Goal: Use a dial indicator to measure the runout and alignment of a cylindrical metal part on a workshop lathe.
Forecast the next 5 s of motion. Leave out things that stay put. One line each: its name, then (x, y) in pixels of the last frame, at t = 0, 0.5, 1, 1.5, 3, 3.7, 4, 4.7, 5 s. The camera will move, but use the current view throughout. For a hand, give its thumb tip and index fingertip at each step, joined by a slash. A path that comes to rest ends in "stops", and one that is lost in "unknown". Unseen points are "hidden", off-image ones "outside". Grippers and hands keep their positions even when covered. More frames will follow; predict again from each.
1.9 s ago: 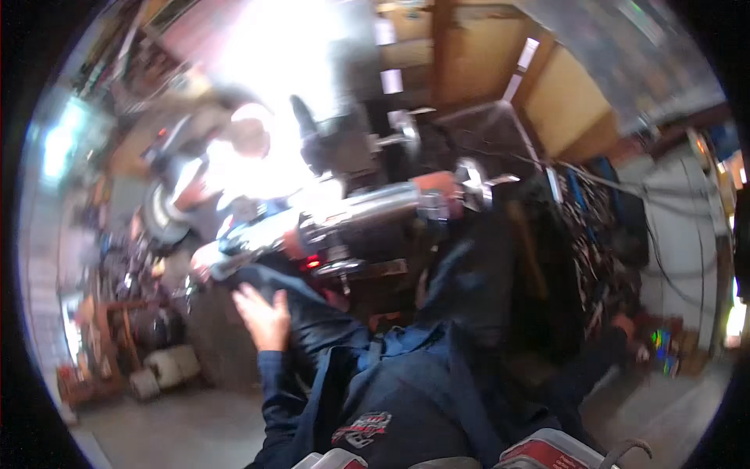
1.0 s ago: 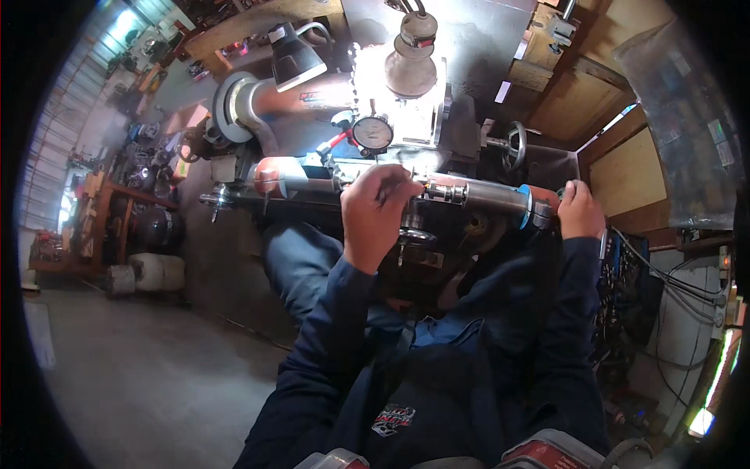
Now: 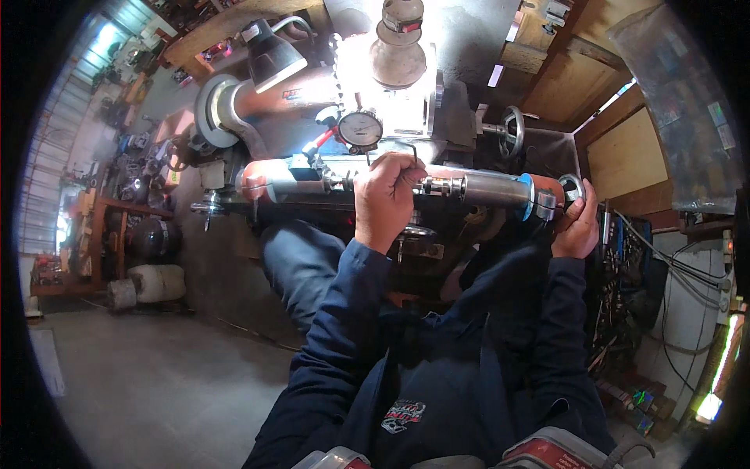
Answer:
small metal hex key: (415, 158) (416, 155) (411, 157) (417, 153) (353, 162) (366, 154) (302, 161) (344, 158) (360, 158)
steel camshaft: (434, 186) (432, 186) (434, 185) (433, 186) (415, 185) (422, 181) stops
left hand: (418, 169)/(415, 167) (421, 170)/(415, 166) (425, 166)/(415, 164) (420, 161)/(412, 163) (369, 168)/(356, 170) (369, 164)/(367, 162) (336, 162)/(328, 164) (363, 166)/(351, 164) (370, 167)/(360, 165)
right hand: (581, 198)/(587, 181) (588, 144)/(597, 139) (574, 215)/(582, 202) (561, 226)/(573, 219) (578, 197)/(583, 176) (563, 150)/(587, 135) (569, 167)/(586, 158) (563, 223)/(578, 218) (560, 222)/(577, 216)

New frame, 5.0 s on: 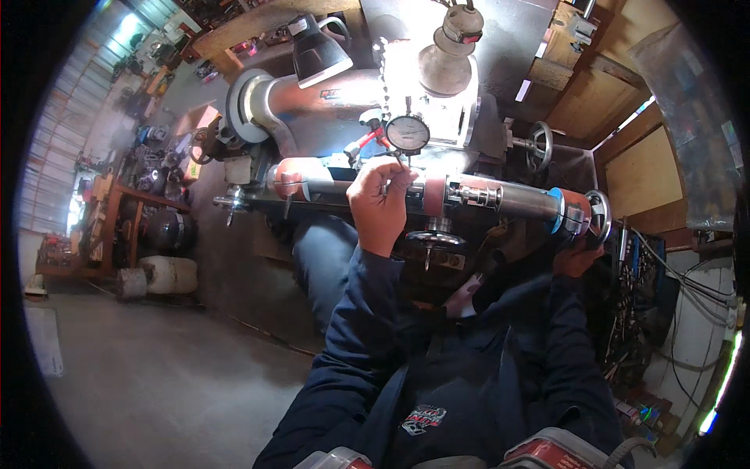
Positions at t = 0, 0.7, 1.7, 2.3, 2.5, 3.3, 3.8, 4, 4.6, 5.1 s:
small metal hex key: (400, 162) (391, 166) (355, 175) (357, 167) (351, 169) (320, 185) (300, 196) (309, 194) (313, 184) (367, 160)
chrome spindle handwheel with crank: (598, 217) (594, 217) (562, 209) (562, 209) (562, 209) (578, 202) (597, 214) (599, 215) stops
steel camshaft: (454, 192) (448, 193) (424, 188) (424, 188) (424, 188) (445, 191) (454, 192) stops
left hand: (409, 171)/(399, 169) (406, 174)/(404, 172) (370, 181)/(370, 182) (372, 176)/(373, 178) (367, 177)/(366, 178) (363, 174)/(362, 176) (320, 192)/(307, 191) (324, 192)/(316, 192) (337, 184)/(328, 179) (385, 165)/(375, 163)

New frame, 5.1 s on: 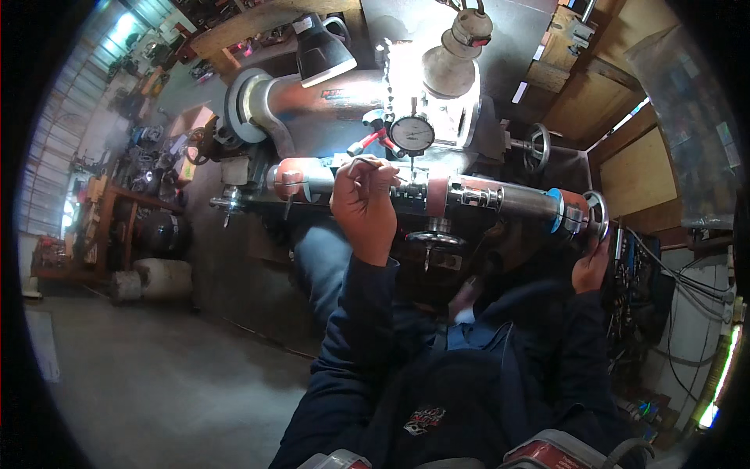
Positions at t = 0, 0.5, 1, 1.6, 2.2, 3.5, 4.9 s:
small metal hex key: (370, 162) (386, 164) (392, 169) (375, 161) (367, 157) (398, 158) hidden
chrome spindle handwheel with crank: (596, 218) (594, 218) (595, 218) (593, 217) (593, 217) (593, 217) (571, 209)
steel camshaft: (454, 195) (452, 193) (452, 193) (449, 193) (448, 193) (449, 193) (435, 186)
left hand: (388, 167)/(378, 164) (399, 171)/(390, 170) (404, 172)/(394, 175) (390, 163)/(382, 174) (374, 157)/(371, 148) (398, 164)/(388, 164) (379, 165)/(384, 161)
right hand: (588, 235)/(591, 225) (578, 238)/(584, 222) (577, 238)/(583, 222) (577, 237)/(583, 221) (577, 236)/(585, 221) (577, 236)/(583, 221) (561, 236)/(578, 223)

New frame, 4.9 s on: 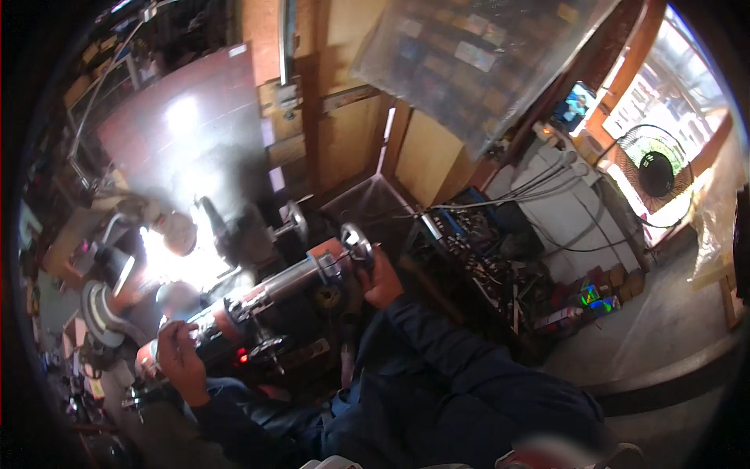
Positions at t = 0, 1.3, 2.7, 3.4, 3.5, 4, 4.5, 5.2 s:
small metal hex key: hidden hidden (183, 320) (177, 306) (167, 314) hidden hidden hidden
chrome spindle handwheel with crank: (356, 244) (381, 231) (385, 231) (344, 247) stops
steel camshaft: (238, 311) (256, 305) (261, 303) (225, 322) (196, 340) stops
dial indicator on red arm stand: (177, 299) (177, 299) (177, 299) (177, 299) (177, 299) (190, 293) (195, 286) (195, 287)
left hand: (180, 328)/(181, 323) (160, 351)/(159, 344) (170, 315)/(174, 318) (186, 306)/(187, 300) (175, 313)/(176, 307) (170, 331)/(157, 320) (188, 335)/(172, 327) (187, 336)/(171, 327)
right hand: (363, 270)/(369, 249) (375, 216)/(369, 219) (385, 247)/(383, 246) (341, 230)/(337, 222) (269, 276)/(263, 267) (207, 312)/(207, 298) (212, 302)/(208, 293) (210, 302)/(205, 293)

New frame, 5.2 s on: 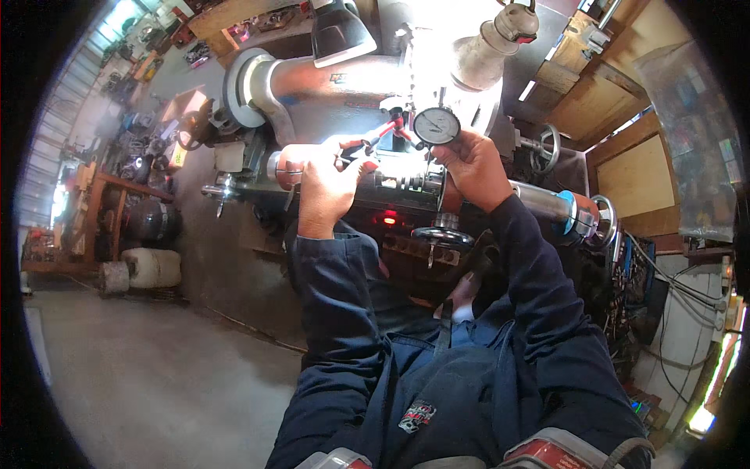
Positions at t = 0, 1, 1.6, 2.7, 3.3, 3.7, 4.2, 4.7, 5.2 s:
small metal hex key: hidden (319, 165) (325, 201) (343, 187) (405, 174) (424, 171) hidden hidden hidden
steel camshaft: (417, 183) (417, 183) (434, 181) (431, 185) (433, 186) (467, 189) (468, 189) (467, 189) (462, 189)
left hand: (374, 165)/(357, 143) (346, 162)/(324, 136) (297, 159)/(304, 158) (303, 156)/(312, 159) (373, 145)/(377, 142) (399, 143)/(400, 139) (432, 144)/(422, 147) (440, 147)/(435, 143) (438, 148)/(435, 145)
right hand: (434, 152)/(431, 138) (590, 168)/(596, 141) (610, 243)/(610, 236) (591, 242)/(591, 238) (609, 195)/(603, 189) (611, 211)/(609, 199) (611, 212)/(608, 200) (609, 212)/(609, 200) (619, 220)/(617, 211)

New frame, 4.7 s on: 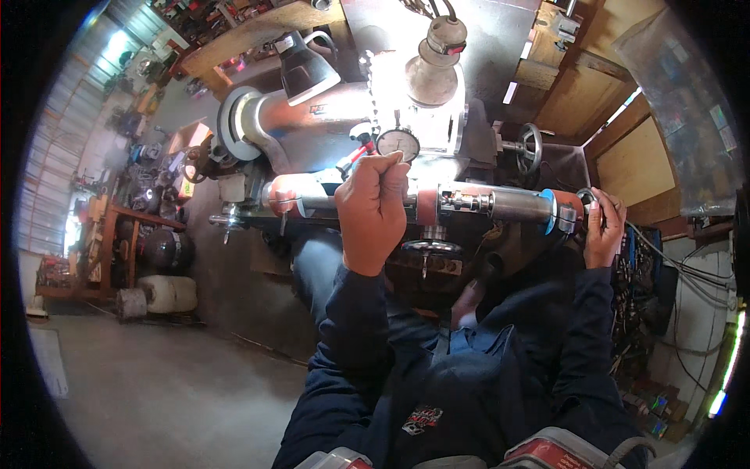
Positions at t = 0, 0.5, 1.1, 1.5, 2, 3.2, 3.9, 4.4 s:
small metal hex key: hidden hidden (301, 210) (301, 203) hidden hidden hidden (403, 183)
left hand: (402, 166)/(398, 163) (399, 168)/(398, 165) (245, 188)/(259, 186) (251, 186)/(262, 183) (252, 183)/(267, 182) (333, 167)/(344, 166) (379, 177)/(374, 187) (406, 191)/(404, 187)
right hand: (597, 205)/(595, 192) (612, 211)/(609, 202) (589, 216)/(584, 210) (604, 238)/(600, 237) (604, 191)/(599, 192) (590, 196)/(592, 183) stops

